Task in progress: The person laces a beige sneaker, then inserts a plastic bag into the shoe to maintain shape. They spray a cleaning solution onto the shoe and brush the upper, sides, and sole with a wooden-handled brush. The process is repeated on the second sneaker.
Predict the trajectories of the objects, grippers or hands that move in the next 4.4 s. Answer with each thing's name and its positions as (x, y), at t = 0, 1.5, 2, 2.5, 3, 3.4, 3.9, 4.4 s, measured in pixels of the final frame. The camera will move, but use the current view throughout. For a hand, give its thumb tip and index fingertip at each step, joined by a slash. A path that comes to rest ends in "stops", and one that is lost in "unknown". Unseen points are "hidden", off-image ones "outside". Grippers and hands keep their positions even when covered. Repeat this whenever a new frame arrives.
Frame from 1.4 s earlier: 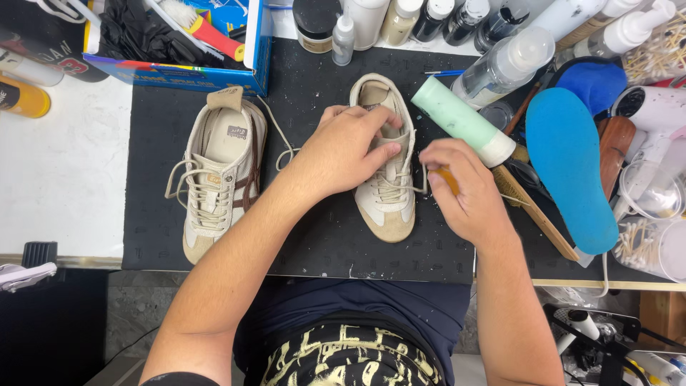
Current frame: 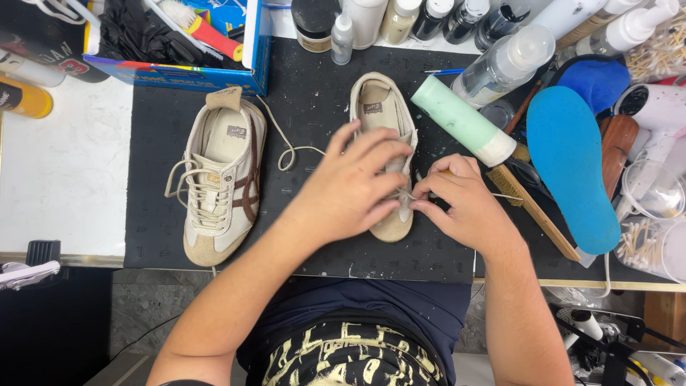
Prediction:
beige shoelace: (405, 194) (384, 190) stops
left hand: (394, 208)/(397, 187) (374, 220)/(367, 209) (386, 211)/(389, 195) (371, 182)/(367, 173) (374, 186)/(372, 179) (379, 185)/(376, 181) (373, 184)/(402, 113) (381, 184)/(395, 122)
right hand: (413, 211)/(418, 195) (412, 190)/(413, 178) (395, 213)/(409, 200) (396, 176)/(382, 127) (400, 177)/(395, 142) (396, 183)/(391, 149) (395, 185)/(404, 159) (390, 182)/(396, 171)

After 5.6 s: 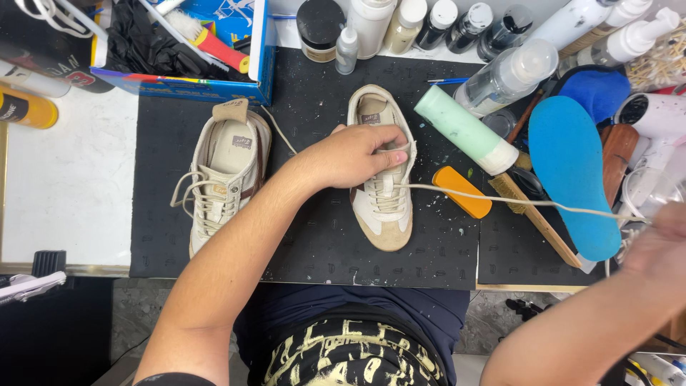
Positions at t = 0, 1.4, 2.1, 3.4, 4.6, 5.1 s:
left hand: (407, 155)/(403, 149) (307, 112)/(303, 112) outside (385, 141)/(376, 133) (314, 155)/(303, 152) (337, 179)/(331, 177)

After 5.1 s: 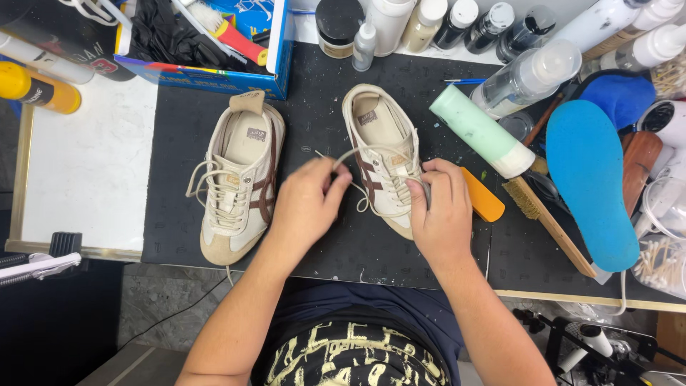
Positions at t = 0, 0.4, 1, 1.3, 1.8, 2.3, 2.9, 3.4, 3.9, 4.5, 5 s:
beige sneaker with brown stripes: (386, 164) (395, 163) (397, 150) (398, 149) (396, 150) (395, 148) (396, 151) (395, 151) (396, 149) (398, 152) (407, 147)
beige shoelace: (397, 180) (408, 178) (403, 168) (403, 168) (395, 169) (393, 168) (394, 168) (387, 169) (389, 167) (405, 166) (414, 165)
left hand: (349, 176)/(343, 174) (321, 185)/(321, 175) (338, 217)/(350, 182) (329, 199)/(323, 180) (354, 171)/(349, 166) (373, 158)/(364, 158) (375, 155)/(365, 154) (371, 157)/(381, 137) (377, 151)/(382, 144) (373, 148)/(379, 146) (393, 141)/(398, 118)
right hand: (412, 181)/(425, 177) (465, 172)/(469, 157) (383, 203)/(430, 163) (419, 196)/(444, 171) (398, 172)/(396, 151) (397, 160)/(394, 151) (394, 162)/(393, 153) (392, 161)/(387, 148) (395, 151)/(396, 148) (620, 119)/(604, 125) (459, 166)/(468, 150)

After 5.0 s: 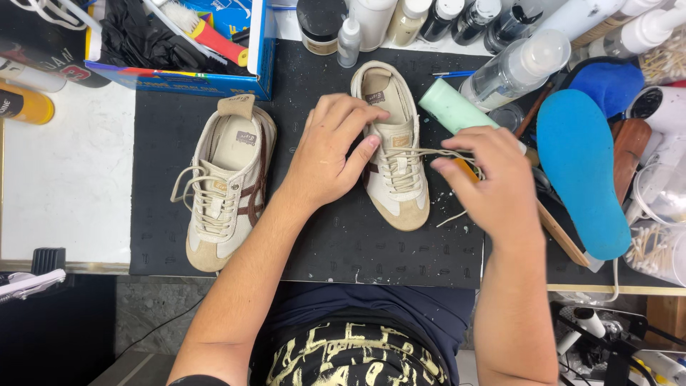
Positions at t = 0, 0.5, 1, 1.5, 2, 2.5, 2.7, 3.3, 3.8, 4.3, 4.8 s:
beige shoelace: (401, 163) (434, 155) (404, 163) (394, 166) (393, 165) (409, 168) (404, 168) (392, 161) (388, 159) (392, 162) (391, 167)
left hand: (378, 140)/(382, 117) (442, 222)/(451, 188) (344, 162)/(348, 148) (414, 228)/(412, 219) (261, 140)/(250, 128) (403, 152)/(410, 133) (399, 148)/(401, 139) (169, 27)/(181, 27) (232, 20)/(224, 5) (351, 106)/(353, 80) (391, 148)/(396, 137)
right hand: (446, 162)/(453, 146) (436, 198)/(443, 191) (464, 236)/(456, 221) (445, 220)/(444, 207) (431, 157)/(433, 153) (420, 148)/(421, 144) (414, 150)/(421, 137) (417, 130)/(415, 132) (410, 140)/(407, 127) (408, 159)/(404, 147) (406, 158)/(405, 148)

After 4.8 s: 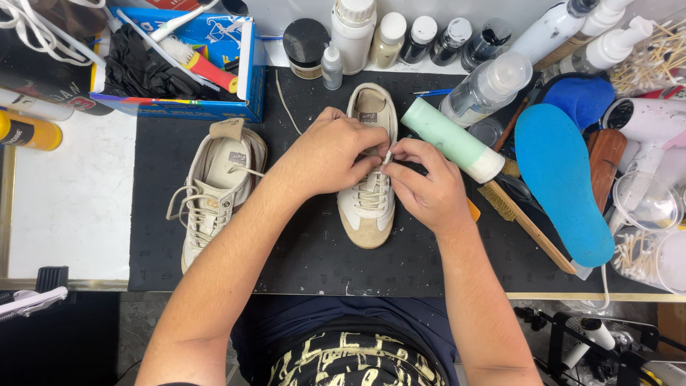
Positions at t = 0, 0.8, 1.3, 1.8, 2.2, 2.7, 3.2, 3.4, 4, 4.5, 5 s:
beige sneaker with brown stripes: (369, 167) (368, 170) (366, 171) (366, 171) (367, 170) (364, 171) (365, 178) (363, 179) (392, 176) (390, 174) (331, 170)
beige shoelace: (372, 184) (371, 185) (369, 184) (368, 187) (371, 186) (366, 183) (370, 189) (368, 190) (379, 187) (299, 180) (299, 180)
left hand: (374, 166)/(378, 155) (374, 134)/(370, 129) (377, 135)/(374, 126) (370, 156)/(369, 138) (368, 172)/(380, 139) (371, 151)/(372, 145) (333, 131)/(331, 121) (330, 195)/(319, 155) (320, 230)/(309, 193) (387, 174)/(367, 149) (326, 172)/(308, 141)
right hand: (389, 175)/(387, 166) (390, 170)/(394, 169) (361, 200)/(384, 153) (379, 180)/(377, 169) (381, 171)/(383, 167) (382, 176)/(387, 154) (375, 184)/(387, 155) (375, 184)/(384, 155) (432, 189)/(439, 174) (542, 243)/(558, 235) outside

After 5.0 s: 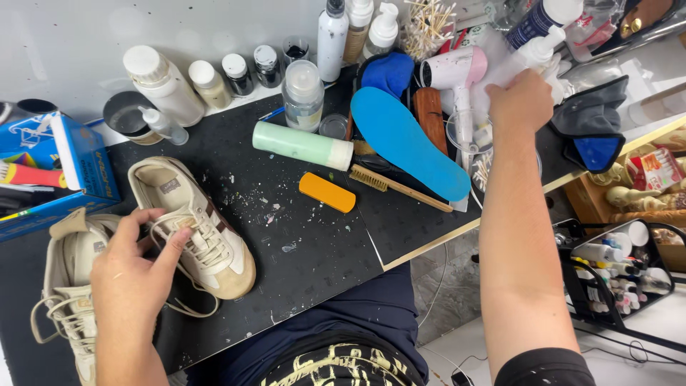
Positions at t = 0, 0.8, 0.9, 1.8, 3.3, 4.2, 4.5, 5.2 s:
beige sneaker with brown stripes: (193, 228) (161, 240) stops
clear inflatable plastic bag: (504, 80) (349, 195) (301, 229) (225, 235) (217, 203) (223, 217) (229, 209) (237, 216)
mint green hand pump: (303, 145) (303, 145) (303, 145) (301, 142) (286, 328) (285, 315) (291, 318) (289, 325)
left hand: (187, 233)/(157, 214) (290, 253)/(235, 176) (299, 248)/(271, 186) (209, 251)/(203, 225) (212, 218)/(223, 204) (220, 232)/(225, 221) (224, 233)/(228, 222) (228, 229)/(232, 216)
right hand: (492, 86)/(512, 89) (362, 175)/(360, 173) (329, 188)/(326, 187) (338, 182)/(341, 140) (249, 249)/(240, 212) (255, 223)/(251, 229) (262, 224)/(253, 220) (262, 226)/(256, 214)

